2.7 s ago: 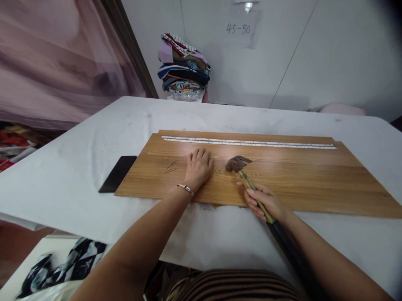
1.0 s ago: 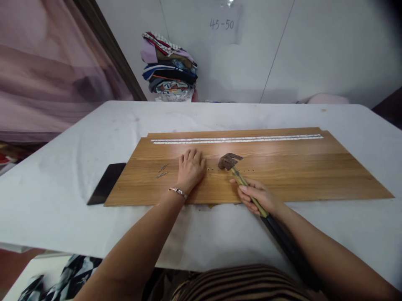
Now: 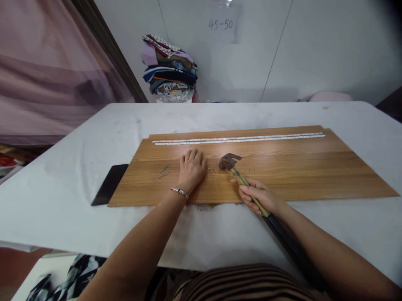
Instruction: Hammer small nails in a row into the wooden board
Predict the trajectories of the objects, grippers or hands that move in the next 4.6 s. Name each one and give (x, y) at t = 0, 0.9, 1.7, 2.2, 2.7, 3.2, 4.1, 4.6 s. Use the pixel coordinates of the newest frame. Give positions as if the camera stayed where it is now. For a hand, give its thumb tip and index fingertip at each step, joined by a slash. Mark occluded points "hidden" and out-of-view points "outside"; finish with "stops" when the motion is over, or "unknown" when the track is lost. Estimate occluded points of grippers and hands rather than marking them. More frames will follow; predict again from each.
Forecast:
left hand: (204, 160)/(205, 156) (204, 159)/(204, 155) (204, 159)/(204, 156) (205, 159)/(205, 156) (204, 160)/(204, 156) (204, 160)/(205, 156) (198, 156)/(202, 154) (161, 178)/(165, 175)

